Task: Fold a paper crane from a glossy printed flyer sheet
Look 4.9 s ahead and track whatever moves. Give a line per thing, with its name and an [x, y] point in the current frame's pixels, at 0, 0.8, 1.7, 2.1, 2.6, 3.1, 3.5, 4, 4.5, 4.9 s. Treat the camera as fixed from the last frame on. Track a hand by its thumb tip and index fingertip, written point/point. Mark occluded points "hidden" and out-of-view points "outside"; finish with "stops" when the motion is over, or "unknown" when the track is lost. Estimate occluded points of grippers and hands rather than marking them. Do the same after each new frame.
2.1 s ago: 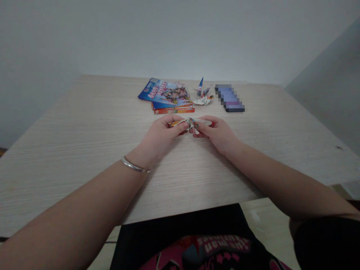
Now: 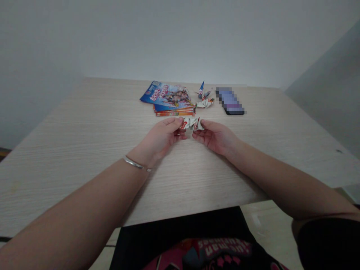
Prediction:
white and red printed paper crane: [192, 123] [192, 123] [192, 122] [192, 121] [192, 120] [195, 121] [196, 116] [197, 113] [195, 116] [207, 117]
left hand: [188, 118]/[185, 124] [186, 118]/[184, 124] [183, 120]/[183, 125] [183, 122]/[184, 124] [185, 120]/[184, 122] [185, 119]/[183, 124] [183, 121]/[183, 122] [184, 125]/[187, 121] [190, 126]/[185, 122] [186, 124]/[185, 122]

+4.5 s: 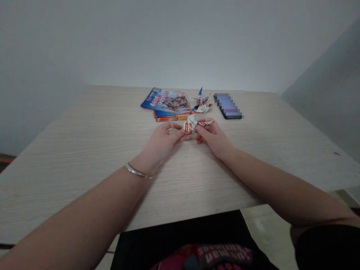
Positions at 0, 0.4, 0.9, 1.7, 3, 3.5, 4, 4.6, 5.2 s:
white and red printed paper crane: [192, 124] [205, 123] [209, 116] [206, 109] [211, 109] stops
blue glossy flyer sheet with white and orange reverse: [166, 100] [166, 100] [166, 100] [166, 100] [168, 103] [177, 120] [188, 130] [191, 136] [192, 137]
left hand: [189, 131]/[184, 128] [185, 130]/[184, 127] [183, 130]/[184, 129] [181, 129]/[182, 127] [163, 125]/[165, 121] [179, 132]/[177, 125] [183, 144]/[182, 148] [182, 136]/[181, 130] [185, 133]/[186, 126]
right hand: [194, 127]/[200, 123] [210, 121]/[212, 123] [213, 115]/[215, 119] [210, 107]/[211, 101] [182, 109]/[179, 111] [189, 126]/[188, 126] [202, 145]/[198, 144] [204, 143]/[209, 146] [203, 143]/[208, 145]

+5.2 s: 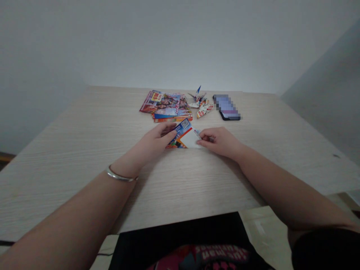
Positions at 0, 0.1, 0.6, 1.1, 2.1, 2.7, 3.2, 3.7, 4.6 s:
left hand: [177, 132]/[179, 125] [179, 133]/[178, 122] [182, 141]/[182, 125] [183, 136]/[185, 130] [182, 130]/[184, 125] [181, 129]/[183, 127] [183, 133]/[188, 129] [182, 138]/[183, 127] [180, 133]/[182, 126]
right hand: [196, 143]/[201, 145] [196, 141]/[200, 143] [195, 133]/[195, 135] [193, 132]/[193, 135] [190, 130]/[189, 131] [190, 131]/[188, 132] [187, 132]/[189, 134] [195, 125]/[197, 127] [199, 122]/[200, 125]

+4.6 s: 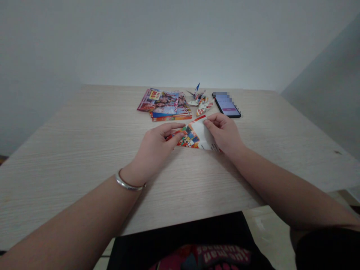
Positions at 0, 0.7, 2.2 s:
left hand: [183, 134]/[185, 126] [189, 148]/[191, 138] [193, 162]/[194, 144]
right hand: [202, 122]/[203, 124] [194, 127]/[194, 130] [196, 131]/[197, 125]

